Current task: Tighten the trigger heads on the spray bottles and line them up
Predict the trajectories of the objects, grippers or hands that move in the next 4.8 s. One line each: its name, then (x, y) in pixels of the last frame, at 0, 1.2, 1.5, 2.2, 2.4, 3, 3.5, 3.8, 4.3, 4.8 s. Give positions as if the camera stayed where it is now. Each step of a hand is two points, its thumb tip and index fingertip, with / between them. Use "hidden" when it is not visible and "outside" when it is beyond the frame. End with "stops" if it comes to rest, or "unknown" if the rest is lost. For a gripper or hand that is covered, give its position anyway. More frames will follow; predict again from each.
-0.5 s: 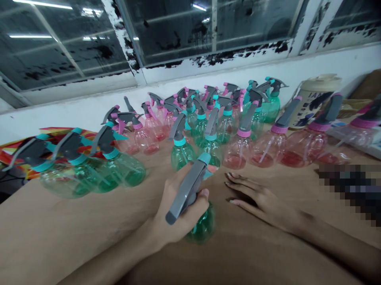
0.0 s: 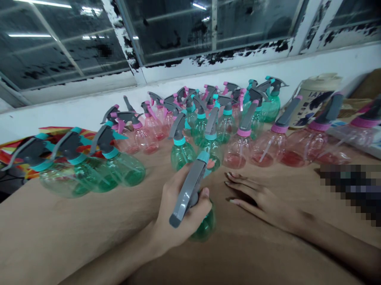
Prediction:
left hand: (205, 192)/(212, 167) (207, 184)/(210, 164) (206, 184)/(209, 161) unknown

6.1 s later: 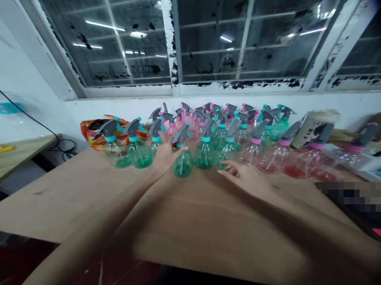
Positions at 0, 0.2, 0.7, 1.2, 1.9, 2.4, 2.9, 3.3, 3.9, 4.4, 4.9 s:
green spray bottle with grey trigger: (182, 157) (182, 154) (181, 150) stops
green spray bottle with grey trigger: (205, 150) (205, 150) (206, 150) (205, 151) (204, 192) (206, 199) (212, 190) (216, 182) stops
left hand: (186, 147)/(180, 144) (186, 144)/(180, 140) (187, 142)/(178, 133) (172, 165)/(165, 147) (220, 184)/(209, 156) (215, 178)/(221, 159) unknown
right hand: (222, 171)/(220, 165) (212, 163)/(215, 156) (199, 153)/(216, 142) (198, 154)/(213, 146) (200, 207)/(216, 190) (233, 204)/(227, 187) (231, 195)/(225, 179) stops

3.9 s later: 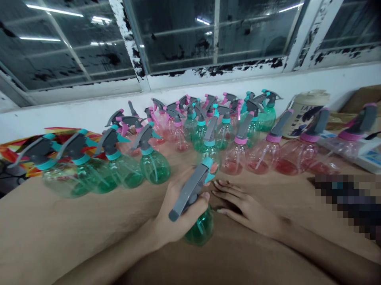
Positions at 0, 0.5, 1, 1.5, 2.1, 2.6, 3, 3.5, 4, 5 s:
left hand: (206, 194)/(220, 172) (204, 194)/(217, 178) (203, 194)/(216, 188) (204, 195)/(218, 181) (207, 195)/(217, 175) (206, 195)/(212, 192) (206, 195)/(216, 172) (205, 197)/(217, 173) unknown

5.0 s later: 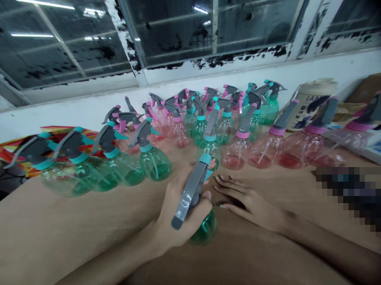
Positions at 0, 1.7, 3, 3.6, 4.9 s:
green spray bottle with grey trigger: (198, 211) (200, 212) (197, 207) (184, 159) (180, 150)
left hand: (206, 193)/(216, 169) (218, 191)/(207, 154) (199, 200)/(188, 187) (186, 152)/(179, 147) (171, 171)/(161, 148)
right hand: (224, 208)/(214, 188) (224, 208)/(213, 188) (223, 207)/(214, 188) (230, 174)/(225, 165) (206, 156)/(216, 140)

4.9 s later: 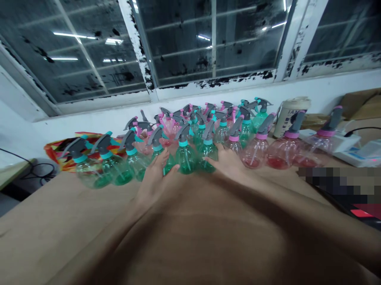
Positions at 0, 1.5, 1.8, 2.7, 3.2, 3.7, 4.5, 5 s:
green spray bottle with grey trigger: (208, 152) (208, 189) (206, 181) (201, 175) stops
left hand: (177, 165)/(170, 148) (215, 172)/(219, 164) (211, 166)/(218, 152) (206, 161)/(210, 151) (204, 163)/(210, 153) (205, 165)/(213, 151) stops
right hand: (205, 156)/(214, 144) (225, 208)/(218, 179) (223, 208)/(215, 180) (225, 201)/(216, 182) (225, 199)/(217, 182) (225, 198)/(219, 180) (225, 198)/(218, 180) (225, 195)/(219, 179)

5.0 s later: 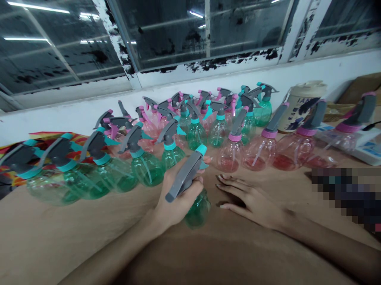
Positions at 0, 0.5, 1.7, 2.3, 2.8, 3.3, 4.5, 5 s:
green spray bottle with grey trigger: (194, 198) (194, 198) (196, 202) (196, 202) (195, 202) (196, 200) (198, 202) (207, 203)
left hand: (199, 180)/(209, 161) (202, 179)/(209, 161) (204, 182)/(212, 168) (204, 182)/(211, 166) (203, 181)/(210, 171) (203, 180)/(204, 175) (207, 177)/(211, 167) (221, 176)/(216, 157)
right hand: (224, 207)/(216, 186) (224, 205)/(218, 185) (225, 203)/(218, 185) (225, 203)/(218, 184) (226, 203)/(218, 184) (225, 203)/(218, 184) (224, 202)/(218, 184) (231, 217)/(226, 185)

